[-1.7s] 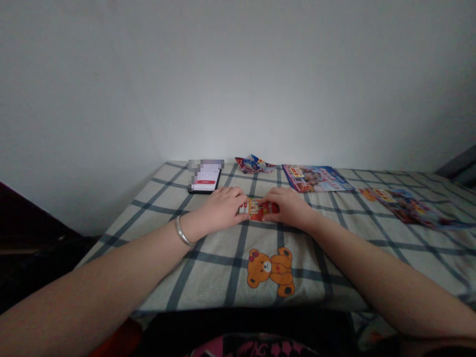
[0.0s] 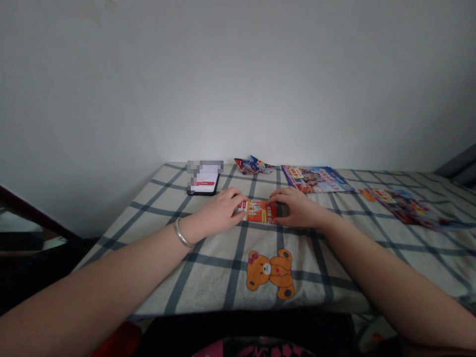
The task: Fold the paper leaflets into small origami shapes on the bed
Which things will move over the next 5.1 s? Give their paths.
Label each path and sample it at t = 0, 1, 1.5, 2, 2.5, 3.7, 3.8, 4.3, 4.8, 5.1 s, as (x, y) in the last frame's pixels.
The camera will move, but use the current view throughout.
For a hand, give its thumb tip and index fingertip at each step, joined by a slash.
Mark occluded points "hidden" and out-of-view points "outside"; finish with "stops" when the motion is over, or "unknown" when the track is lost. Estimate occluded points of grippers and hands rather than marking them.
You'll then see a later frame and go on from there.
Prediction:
red and orange paper leaflet: (259, 211) (261, 195) (261, 201) (258, 199) stops
left hand: (245, 212)/(248, 202) (247, 203)/(256, 189) (248, 217)/(252, 209) (244, 202)/(247, 200) (238, 199)/(245, 176) (247, 214)/(251, 217) (247, 216)/(252, 220) (246, 220)/(251, 223) (246, 222)/(253, 224) (246, 221)/(255, 218)
right hand: (274, 221)/(267, 207) (277, 192)/(274, 192) (276, 199)/(272, 198) (267, 212)/(266, 206) (267, 213)/(256, 211) (272, 219)/(267, 222) (273, 218)/(269, 222) (277, 214)/(272, 219) (269, 203)/(271, 206) (269, 205)/(269, 207)

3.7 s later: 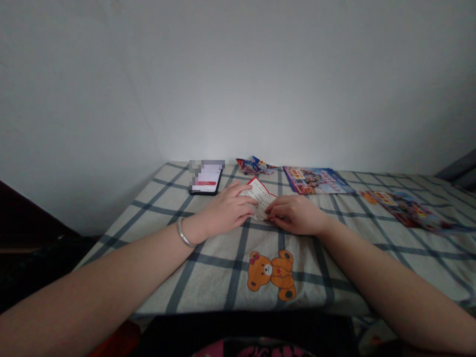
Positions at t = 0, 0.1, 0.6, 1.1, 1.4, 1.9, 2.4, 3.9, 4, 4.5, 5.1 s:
left hand: (248, 215)/(252, 217) (249, 217)/(253, 220) (248, 221)/(253, 224) (248, 222)/(255, 225) (248, 222)/(257, 219) (248, 221)/(262, 221) (250, 222)/(260, 221) (249, 223)/(253, 219) stops
right hand: (274, 220)/(269, 223) (275, 219)/(270, 222) (279, 215)/(273, 220) (270, 203)/(272, 207) (271, 206)/(271, 208) (268, 205)/(268, 206) (267, 207)/(270, 206) (267, 213)/(260, 215) (266, 212)/(260, 216) (268, 212)/(260, 216) (270, 214)/(265, 216)

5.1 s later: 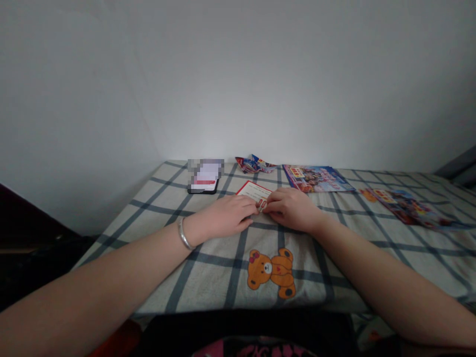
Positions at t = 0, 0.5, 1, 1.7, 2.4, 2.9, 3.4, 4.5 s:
left hand: (250, 220)/(254, 217) (250, 221)/(257, 216) (250, 222)/(253, 218) (248, 218)/(253, 211) (245, 195)/(243, 191) (247, 196)/(241, 185) (243, 194)/(235, 170) (247, 218)/(256, 211)
right hand: (270, 213)/(265, 214) (287, 208)/(282, 210) (282, 210)/(286, 208) (278, 206)/(280, 208) (272, 201)/(271, 178) (270, 196)/(266, 189) (274, 201)/(274, 192) (281, 212)/(271, 210)

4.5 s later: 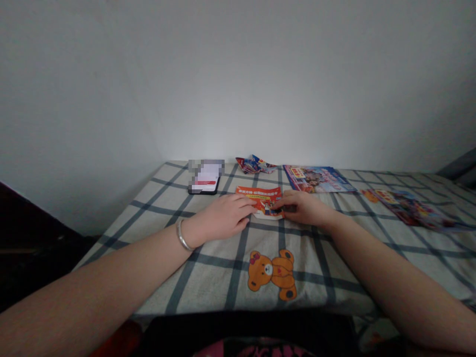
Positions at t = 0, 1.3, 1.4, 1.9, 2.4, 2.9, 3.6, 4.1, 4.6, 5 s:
left hand: (248, 219)/(257, 212) (249, 225)/(258, 225) (248, 226)/(258, 225) (250, 229)/(261, 220) (251, 230)/(263, 223) (253, 233)/(263, 221) (254, 232)/(262, 219) stops
right hand: (282, 213)/(271, 211) (270, 204)/(270, 207) (270, 205)/(270, 206) (270, 204)/(273, 206) (270, 204)/(273, 205) (271, 205)/(272, 202) (272, 209)/(266, 206) (272, 208)/(270, 210) (270, 212)/(266, 214) (270, 213)/(266, 215)

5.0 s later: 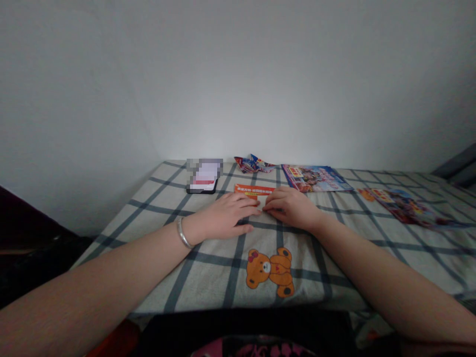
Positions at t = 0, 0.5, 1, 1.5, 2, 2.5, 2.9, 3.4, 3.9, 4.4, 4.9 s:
red and orange paper leaflet: (259, 196) (259, 197) (260, 198) (259, 197) (259, 197) (259, 197) (258, 197) (252, 198) (254, 199) (259, 209) (257, 211)
left hand: (252, 230)/(259, 215) (253, 229)/(259, 216) (253, 229)/(259, 216) (252, 229)/(259, 215) (247, 220)/(255, 219) (249, 223)/(259, 215) (250, 219)/(255, 208) (245, 211)/(247, 206) (239, 206)/(242, 208) (238, 210)/(244, 211) (242, 208)/(248, 210)
right hand: (268, 211)/(264, 214) (274, 205)/(272, 206) (286, 196)/(283, 199) (271, 208)/(264, 210) (282, 201)/(275, 202) (279, 202)/(276, 197) (274, 204)/(270, 194) (270, 206)/(265, 203) (277, 203)/(267, 198) (274, 207)/(266, 209) (275, 212)/(275, 213)

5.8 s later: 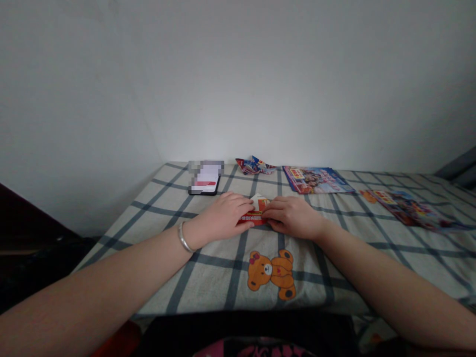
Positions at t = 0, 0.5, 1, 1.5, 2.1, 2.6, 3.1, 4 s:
left hand: (254, 225)/(254, 211) (254, 221)/(255, 217) (253, 216)/(252, 214) (251, 209)/(254, 202) (251, 208)/(257, 195) (251, 208)/(257, 199) (249, 207)/(258, 204) (251, 216)/(259, 211)
right hand: (269, 221)/(264, 221) (273, 217)/(269, 219) (266, 220)/(264, 217) (265, 207)/(266, 207) (263, 207)/(266, 205) (263, 206)/(267, 205) (263, 205)/(267, 203) (270, 209)/(262, 211)

